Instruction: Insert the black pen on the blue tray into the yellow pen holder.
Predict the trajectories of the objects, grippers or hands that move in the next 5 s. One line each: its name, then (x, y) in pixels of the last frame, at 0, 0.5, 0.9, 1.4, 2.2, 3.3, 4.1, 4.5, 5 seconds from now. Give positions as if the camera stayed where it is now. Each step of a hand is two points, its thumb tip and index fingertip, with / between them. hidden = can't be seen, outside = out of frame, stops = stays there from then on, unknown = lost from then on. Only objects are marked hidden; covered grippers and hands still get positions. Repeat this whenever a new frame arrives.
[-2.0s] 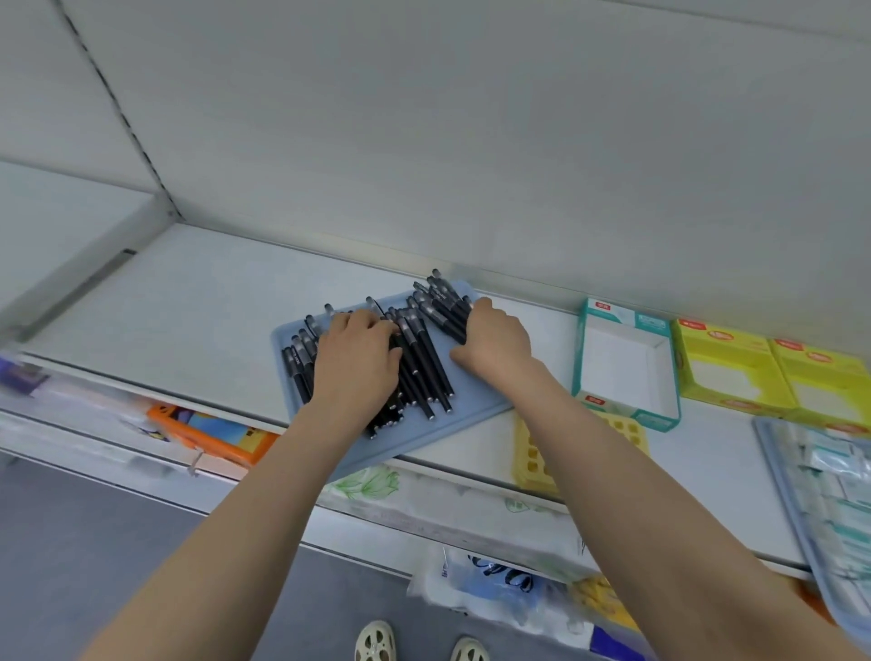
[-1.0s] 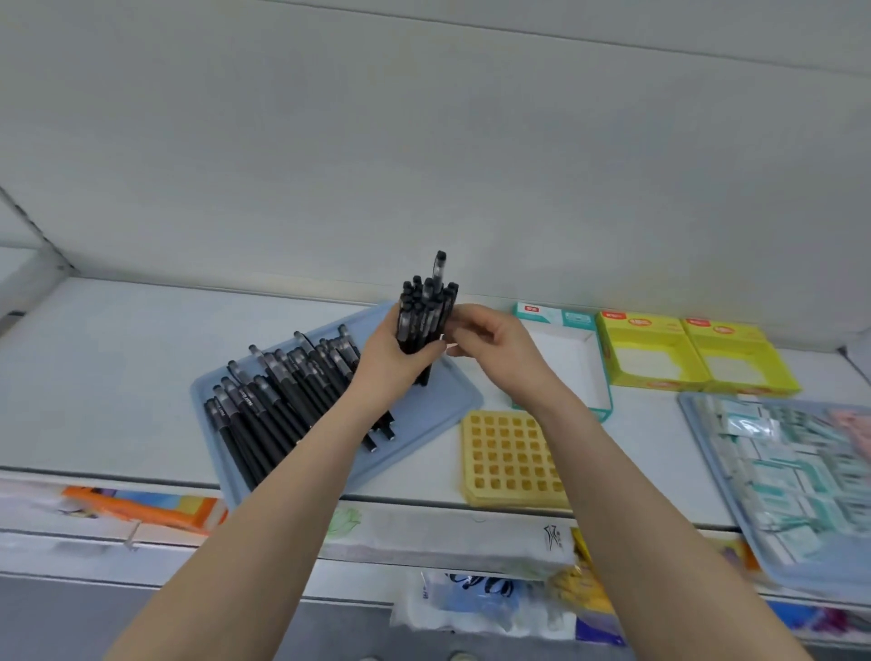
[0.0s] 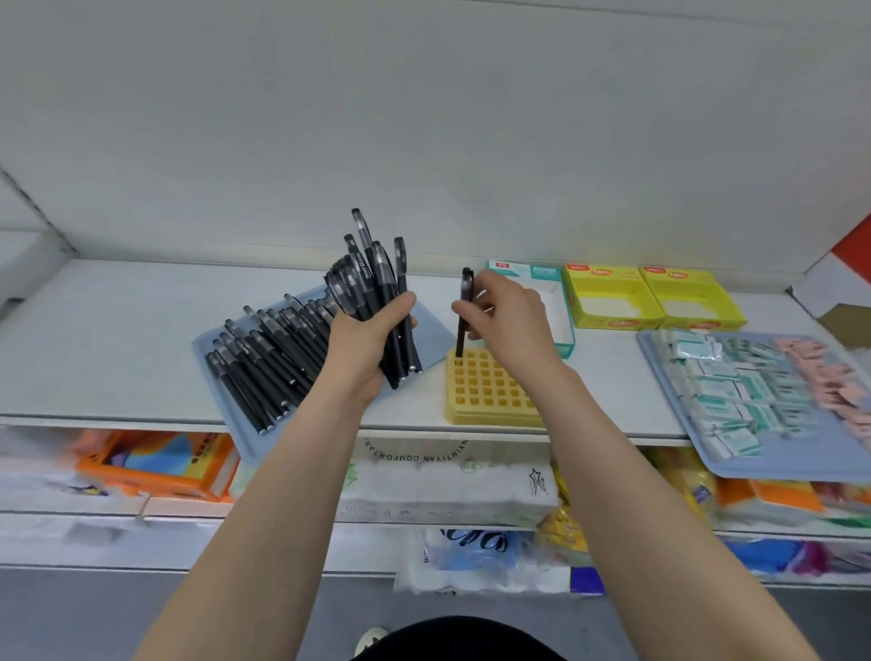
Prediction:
bunch of black pens: (377, 300) (429, 290) (387, 312) (415, 315) (410, 334) (421, 313) (450, 314) (428, 311) (446, 309)
black pen: hidden (479, 272) (493, 308) (482, 314) stops
black pen: hidden hidden hidden hidden (512, 301) (504, 317) stops
black pen: hidden hidden hidden hidden hidden (535, 303) (513, 318) stops
black pen: hidden hidden hidden hidden hidden hidden (488, 312) (544, 301) (530, 321)
left hand: (410, 296)/(405, 295) (467, 292)/(460, 284) (418, 296)/(416, 305) (447, 304)/(451, 304) (441, 319)/(442, 328) (455, 297)/(453, 300) (489, 309)/(480, 300) (465, 299)/(456, 289) (479, 296)/(474, 301)
right hand: (454, 300)/(466, 303) (481, 239)/(479, 259) (501, 277)/(494, 292) (471, 294)/(487, 304) (524, 263)/(520, 272) (549, 264)/(548, 272) (490, 267)/(498, 287) (554, 260)/(557, 277) (529, 270)/(537, 263)

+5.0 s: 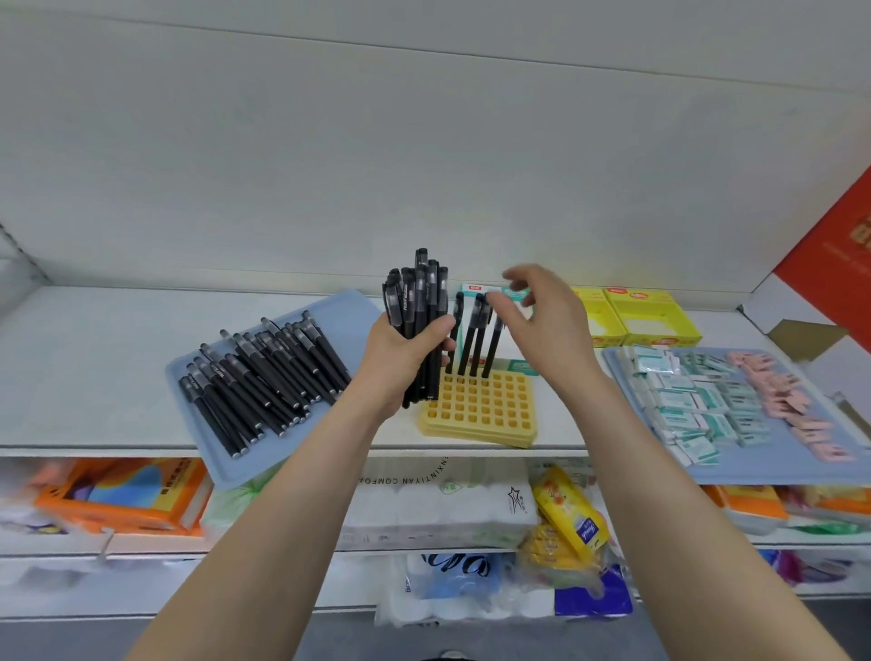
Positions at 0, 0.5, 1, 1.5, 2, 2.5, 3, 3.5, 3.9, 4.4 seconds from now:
bunch of black pens: (418, 328) (452, 334) (422, 332) (448, 334) (417, 337) (436, 342) (445, 335) (415, 342) (417, 342) (349, 340)
black pen: hidden (479, 331) (521, 333) (511, 341) (511, 341) (511, 341) (511, 341) (511, 341) (511, 341) hidden
black pen: hidden hidden hidden (491, 323) (529, 335) (516, 341) (518, 339) (518, 339) (518, 339) hidden
black pen: hidden hidden hidden hidden hidden hidden (524, 323) (543, 335) (534, 335) (534, 335)
left hand: (448, 316)/(444, 320) (485, 332)/(476, 321) (449, 320)/(445, 335) (483, 326)/(482, 327) (447, 320)/(432, 330) (466, 326)/(459, 334) (477, 317)/(472, 319) (440, 322)/(433, 322) (444, 327)/(436, 325) (374, 317)/(368, 326)
right hand: (495, 290)/(503, 284) (484, 300)/(481, 307) (533, 298)/(527, 305) (491, 290)/(498, 314) (548, 300)/(547, 306) (519, 313)/(515, 313) (544, 280)/(538, 283) (552, 299)/(551, 298) (532, 291)/(536, 267) (468, 290)/(466, 295)

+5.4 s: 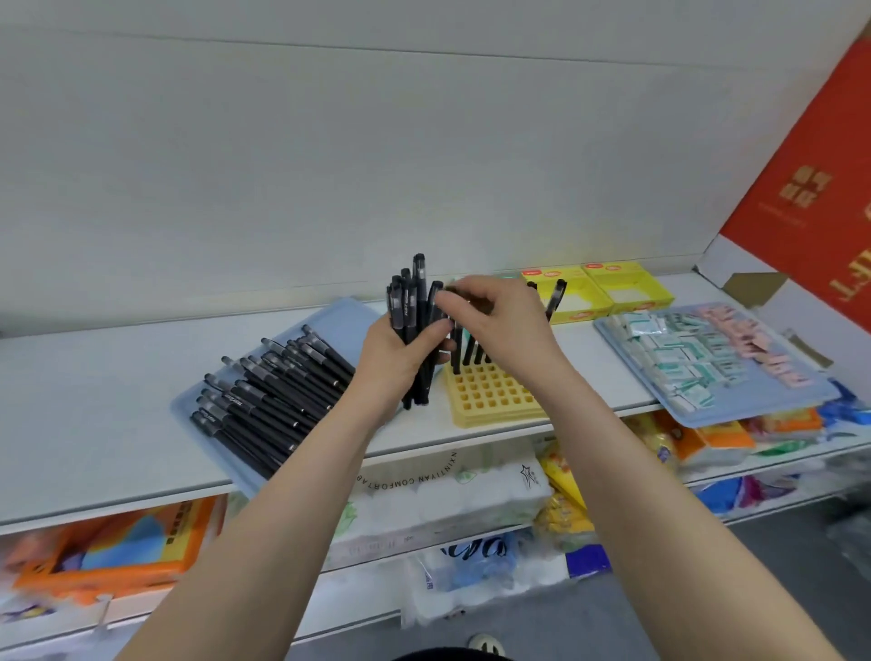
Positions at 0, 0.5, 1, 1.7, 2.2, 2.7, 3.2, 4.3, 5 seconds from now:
bunch of black pens: (415, 331) (386, 330) (419, 330) (395, 326) (437, 327) (416, 324) (442, 335) (455, 352) (442, 346)
black pen: (435, 327) (485, 329) (477, 332) (477, 332) hidden hidden hidden hidden hidden
black pen: hidden hidden hidden hidden (460, 332) (511, 323) (503, 328) hidden hidden
black pen: hidden hidden hidden hidden hidden hidden hidden (475, 327) (530, 328)
left hand: (444, 320)/(441, 313) (407, 307)/(411, 320) (444, 314)/(442, 314) (411, 300)/(417, 294) (457, 307)/(463, 306) (435, 302)/(448, 316) (463, 314)/(469, 322) (486, 343)/(499, 358) (456, 334)/(464, 326)
right hand: (442, 290)/(441, 305) (495, 284)/(491, 300) (481, 271)/(475, 284) (509, 286)/(508, 294) (473, 281)/(470, 292) (525, 287)/(522, 289) (514, 277)/(513, 273) (492, 298)/(484, 305) (531, 293)/(531, 308)

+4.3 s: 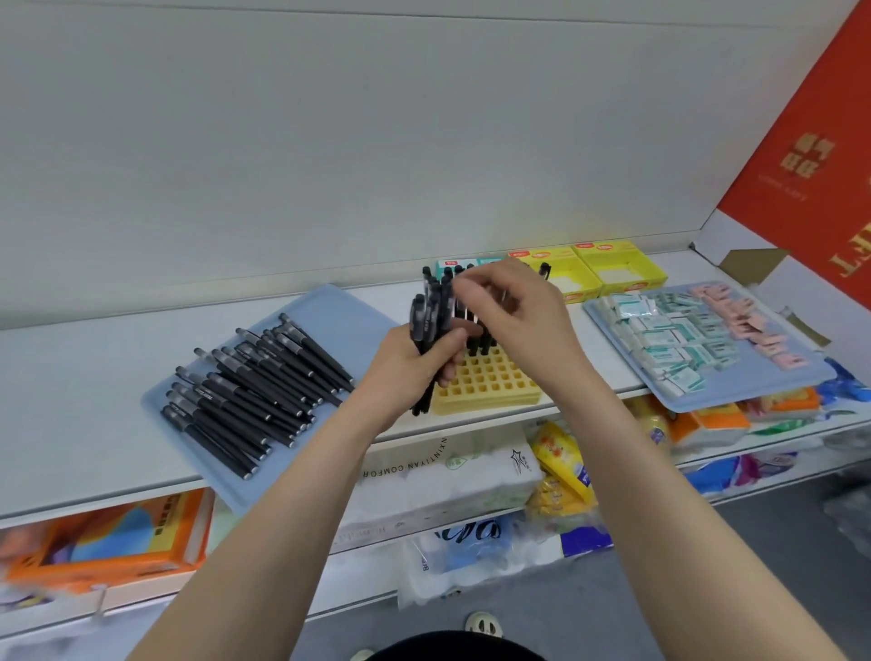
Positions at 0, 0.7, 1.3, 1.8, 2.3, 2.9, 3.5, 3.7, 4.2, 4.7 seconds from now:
bunch of black pens: (427, 341) (415, 334) (455, 321) (449, 332) (465, 328) (470, 316) (470, 303) (460, 303) stops
black pen: (446, 313) (509, 313) hidden hidden hidden hidden hidden hidden hidden hidden
black pen: hidden hidden hidden hidden hidden hidden (559, 295) (549, 309) (546, 300) (541, 308)
left hand: (459, 330)/(473, 346) (430, 321)/(438, 313) (473, 310)/(492, 299) (458, 314)/(479, 303) (481, 319)/(498, 303) (483, 315)/(499, 319) (468, 310)/(490, 294) (463, 311)/(480, 292) (464, 316)/(481, 301) (467, 319)/(482, 307)
right hand: (462, 283)/(455, 291) (509, 276)/(510, 292) (541, 252)/(541, 266) (533, 271)/(539, 272) (531, 268)/(543, 278) (536, 269)/(543, 268) (581, 259)/(575, 279) (564, 279)/(561, 291) (560, 270)/(556, 276) (553, 286)/(549, 285)

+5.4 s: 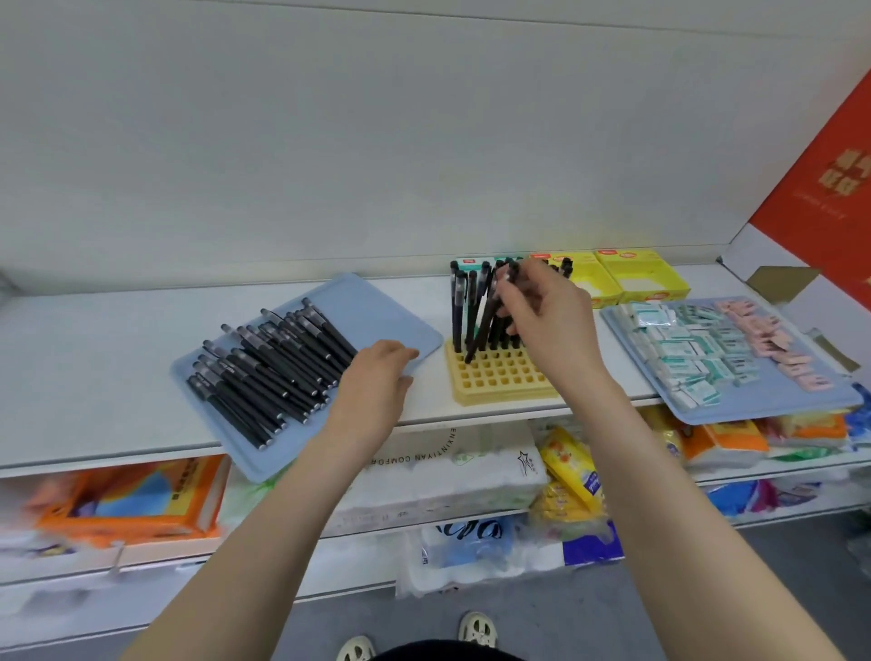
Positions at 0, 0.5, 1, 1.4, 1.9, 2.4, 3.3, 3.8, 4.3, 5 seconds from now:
black pen: (490, 313) (471, 316) hidden hidden hidden hidden hidden hidden hidden hidden
bunch of black pens: hidden hidden hidden (329, 336) (315, 331) (312, 313) (327, 279) (324, 279) (359, 320) (412, 336)
black pen: hidden hidden hidden hidden hidden hidden hidden (360, 255) (518, 295) (494, 316)
left hand: (400, 379)/(410, 353) (359, 424)/(393, 380) (344, 391)/(366, 359) (293, 374)/(288, 361) (261, 380)/(273, 364) (260, 367)/(283, 362) (352, 287)/(341, 290) (358, 283)/(363, 281) (386, 303)/(378, 307) (438, 326)/(436, 329)
right hand: (503, 281)/(502, 284) (483, 284)/(483, 286) (426, 289)/(435, 288) (382, 335)/(381, 316) (319, 352)/(338, 329) (340, 331)/(343, 318) (367, 313)/(359, 286) (354, 254)/(353, 273) (520, 279)/(524, 286) (495, 287)/(500, 292)

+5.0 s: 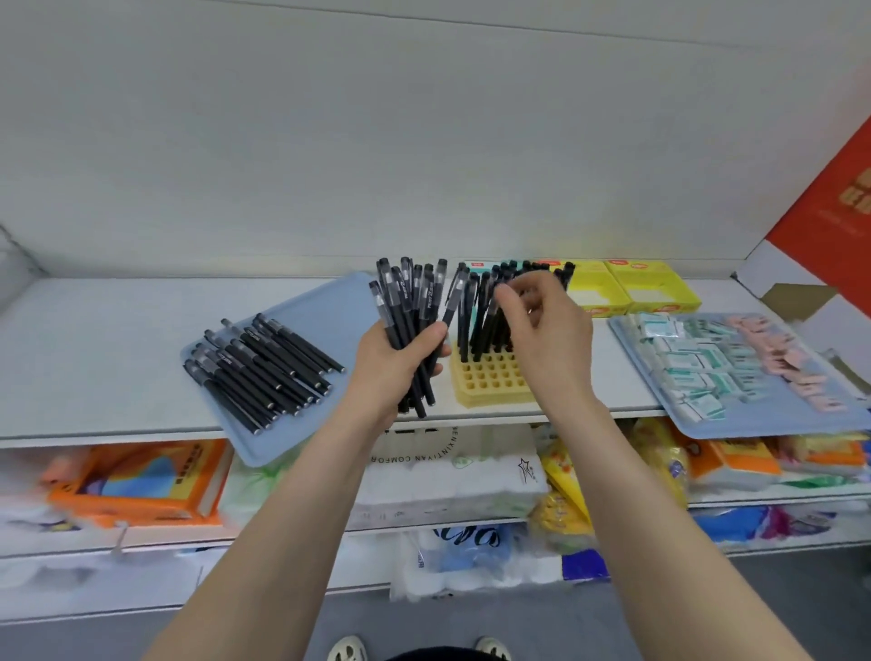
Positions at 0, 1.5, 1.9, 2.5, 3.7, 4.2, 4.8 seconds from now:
bunch of black pens: (412, 331) (423, 322) (433, 333) (449, 331) (451, 328) (483, 331) (460, 322)
black pen: hidden hidden hidden hidden hidden (513, 320) (556, 318)
left hand: (440, 323)/(438, 327) (445, 309)/(457, 322) (460, 326)/(466, 331) (470, 322)/(468, 331) (477, 319)/(477, 332) (521, 335)/(509, 322) (479, 307)/(468, 319)
right hand: (497, 288)/(503, 293) (538, 289)/(544, 307) (533, 273)/(547, 281) (565, 280)/(562, 290) (541, 293)/(542, 301) (515, 301)/(512, 309) (561, 290)/(560, 301)

